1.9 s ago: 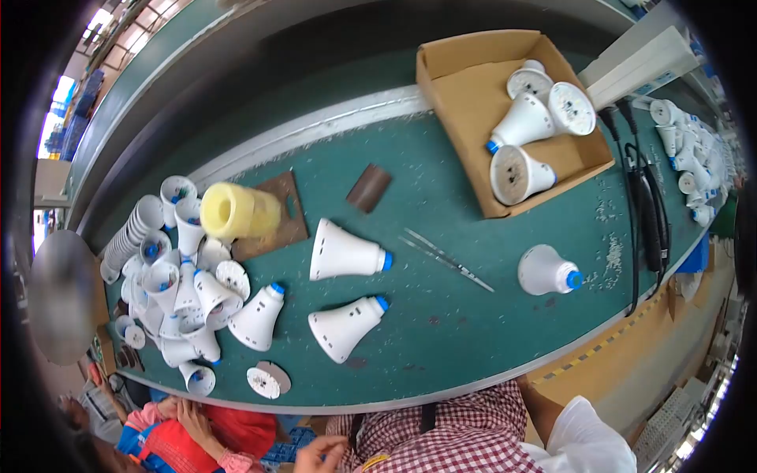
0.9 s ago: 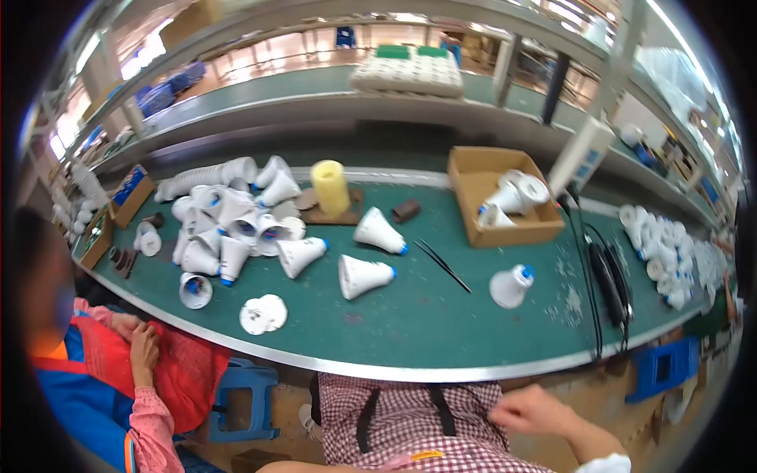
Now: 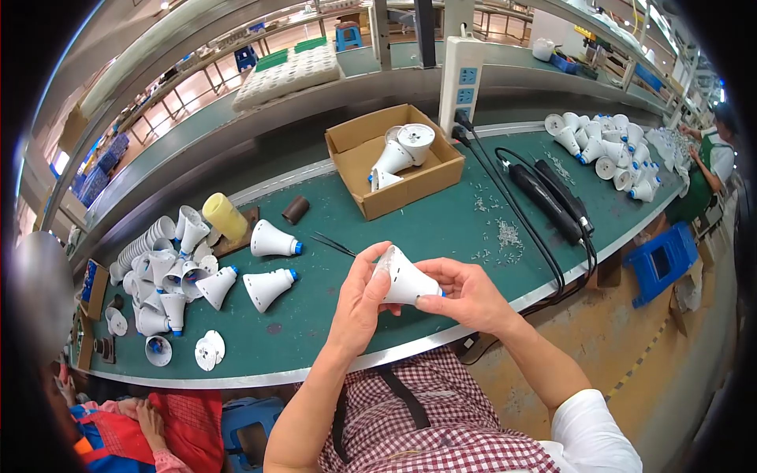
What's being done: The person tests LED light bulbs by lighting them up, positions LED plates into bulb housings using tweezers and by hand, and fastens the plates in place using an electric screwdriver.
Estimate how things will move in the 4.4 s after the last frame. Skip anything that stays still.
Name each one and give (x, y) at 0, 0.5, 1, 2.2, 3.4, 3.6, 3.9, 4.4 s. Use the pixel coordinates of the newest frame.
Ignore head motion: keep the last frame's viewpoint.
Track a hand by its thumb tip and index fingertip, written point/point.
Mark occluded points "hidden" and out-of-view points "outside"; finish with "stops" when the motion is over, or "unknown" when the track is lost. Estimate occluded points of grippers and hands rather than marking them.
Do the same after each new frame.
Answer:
white LED bulb with blue base: (405, 279) (399, 275) (394, 278) (385, 282) (380, 281) (380, 283) (377, 281) (383, 283)
left hand: (383, 268)/(387, 246) (403, 284)/(378, 244) (402, 289)/(385, 250) (373, 281)/(376, 255) (369, 287)/(369, 257) (369, 288)/(362, 257) (363, 288)/(369, 258) (371, 292)/(374, 263)
right hand: (420, 300)/(410, 270) (410, 302)/(411, 268) (407, 308)/(410, 276) (392, 320)/(399, 269) (387, 314)/(392, 271) (382, 317)/(389, 268) (383, 312)/(387, 268) (384, 312)/(383, 272)

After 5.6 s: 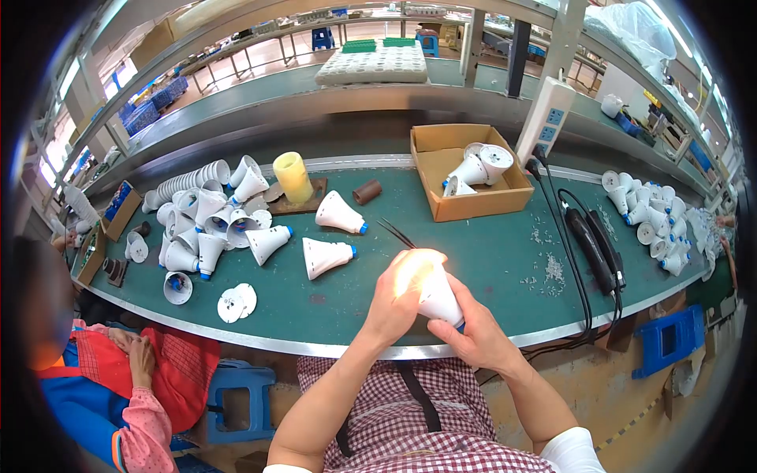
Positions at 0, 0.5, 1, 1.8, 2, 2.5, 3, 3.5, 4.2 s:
white LED bulb with blue base: (431, 289) (421, 300) (427, 296) (331, 232) (305, 213) (306, 198) (324, 209) (381, 258) (369, 274)
brown metal cylinder: (367, 192) (367, 192) (367, 192) (367, 192) (367, 192) (367, 192) (367, 192) (362, 196) (421, 237)
left hand: (428, 269)/(439, 261) (425, 321)/(429, 271) (426, 295)/(424, 259) (337, 248)/(332, 205) (311, 225)/(311, 190) (309, 203)/(305, 171) (321, 215)/(319, 184) (391, 284)/(363, 243) (386, 291)/(367, 261)
right hand: (435, 325)/(443, 272) (433, 328)/(435, 286) (432, 323)/(429, 275) (349, 263)/(342, 217) (330, 238)/(319, 204) (330, 225)/(328, 185) (334, 232)/(325, 199) (356, 186)/(376, 187) (414, 243)/(420, 216)

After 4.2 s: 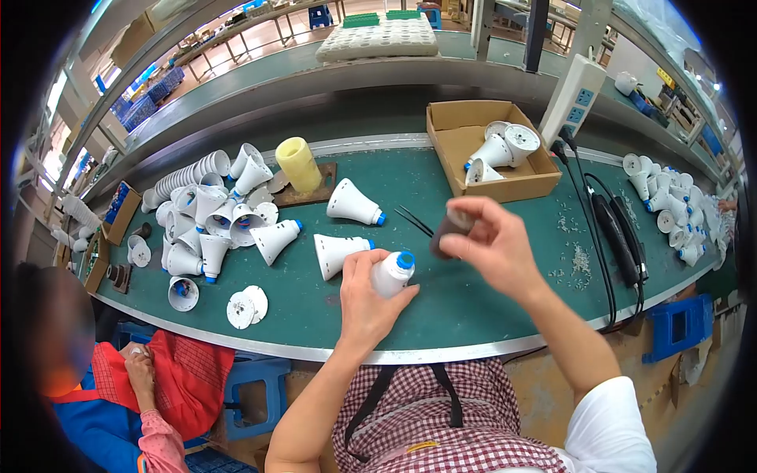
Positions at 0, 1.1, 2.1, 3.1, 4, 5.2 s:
white LED bulb with blue base: (392, 274) (394, 292) (420, 266) (413, 260) (382, 253) (283, 132)
brown metal cylinder: (451, 234) (425, 292) (482, 271) (448, 277) (454, 271) (298, 135)
left hand: (410, 293)/(388, 260) (405, 311)/(388, 272) (417, 292)/(414, 249) (435, 256)/(404, 235) (400, 281)/(372, 212) (283, 120)/(279, 109)
right hand: (445, 244)/(449, 210) (421, 307)/(431, 268) (474, 278)/(478, 247) (434, 297)/(449, 259) (442, 287)/(454, 251) (293, 146)/(299, 122)

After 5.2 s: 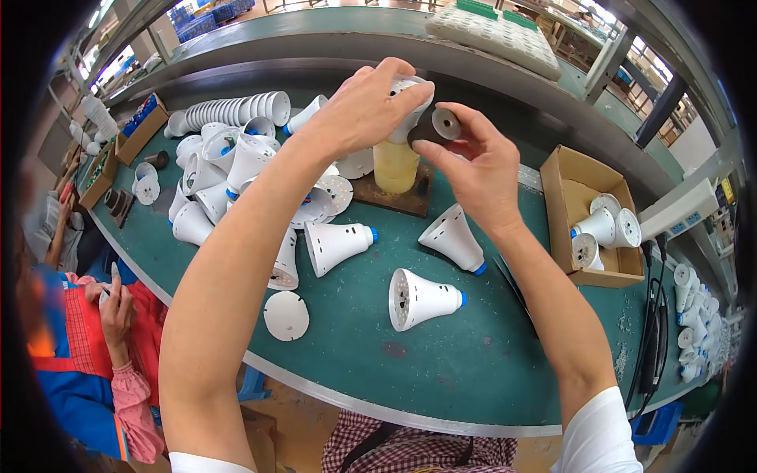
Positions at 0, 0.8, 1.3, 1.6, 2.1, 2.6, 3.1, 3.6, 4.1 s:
white LED bulb with blue base: (406, 109) (455, 120) (552, 381) (570, 390) (568, 392) (564, 395) stops
brown metal cylinder: (435, 128) (537, 235) (531, 256) stops
left hand: (416, 94)/(408, 74) (496, 127)/(457, 86) (548, 372)/(543, 302) (560, 377)/(558, 313) (559, 383)/(558, 312) (557, 401)/(549, 306) (551, 400)/(552, 310) (559, 405)/(561, 318) (560, 409)/(560, 317)
right hand: (424, 140)/(441, 108) (530, 246)/(532, 221) (534, 384)/(534, 328) (550, 398)/(537, 351) (546, 398)/(539, 355) (537, 402)/(537, 359) (535, 408)/(538, 364) (537, 410)/(543, 369) (536, 409)/(543, 362)

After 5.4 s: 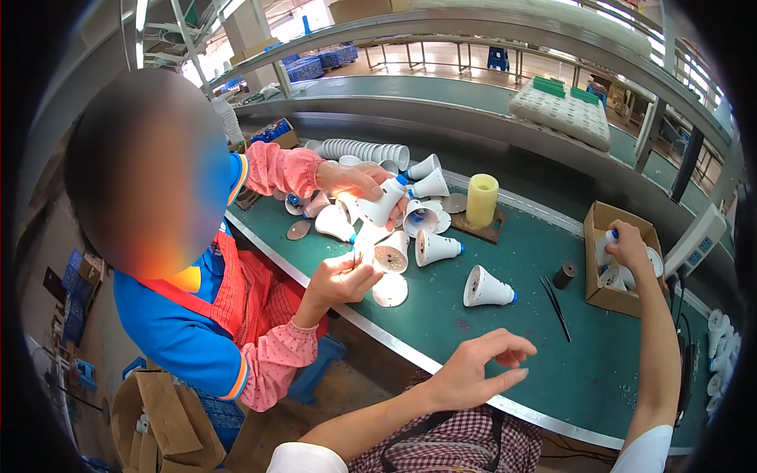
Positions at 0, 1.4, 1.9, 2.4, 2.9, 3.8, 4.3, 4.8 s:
white LED bulb with blue base: (486, 289) (486, 289) (486, 289) (490, 293) (508, 309) (536, 346) (532, 328) (529, 324)
black electric screwdriver: hidden (678, 360) (703, 368) hidden (675, 394) (652, 387) (642, 386) (643, 386)
left hand: (521, 374)/(529, 351) outside (497, 339)/(503, 307) (495, 313)/(485, 273) (521, 309)/(515, 278) (546, 372)/(554, 309) (548, 362)/(549, 307) (547, 360)/(544, 300)
right hand: (610, 249)/(613, 228) (674, 384)/(686, 369) (692, 390)/(708, 374) unknown

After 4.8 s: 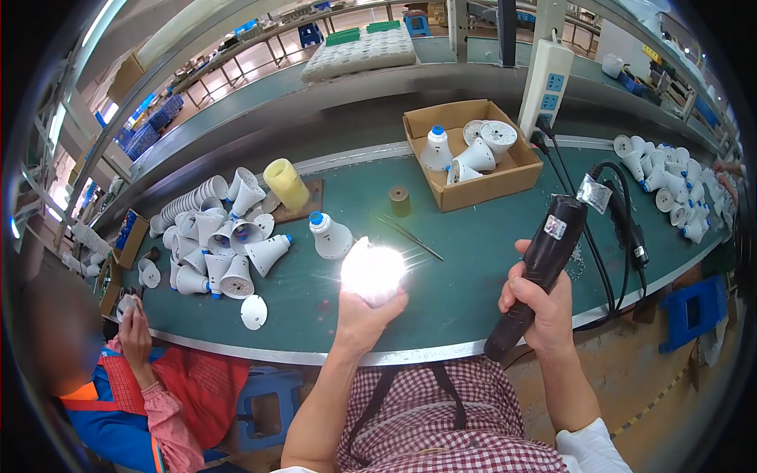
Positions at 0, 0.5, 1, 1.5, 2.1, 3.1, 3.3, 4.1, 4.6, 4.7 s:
white LED bulb with blue base: (373, 274) (401, 271) (488, 267) (495, 286) (459, 281) (414, 275) (368, 277) (352, 311) (349, 304) (355, 310)
black electric screwdriver: (538, 274) (635, 250) (568, 247) (556, 268) (614, 227) (599, 215) (603, 226) stops
metal tweezers: (413, 238) (413, 238) (413, 238) (413, 238) (413, 238) (413, 238) (413, 238) (371, 284) (391, 297) (386, 298)
left hand: (408, 300)/(370, 244) (418, 297)/(387, 237) (501, 317)/(476, 231) (506, 325)/(490, 246) (468, 318)/(450, 246) (447, 314)/(408, 242) (408, 303)/(359, 249) (388, 334)/(349, 275) (389, 325)/(336, 268) (394, 335)/(346, 272)
right hand: (515, 281)/(519, 245) (629, 248)/(634, 210) (519, 261)/(523, 231) (505, 275)/(513, 243) (598, 201)/(597, 199) (591, 204)/(590, 192) (517, 223)/(514, 212) (404, 291)/(388, 274) (426, 304)/(406, 289) (423, 303)/(403, 287)

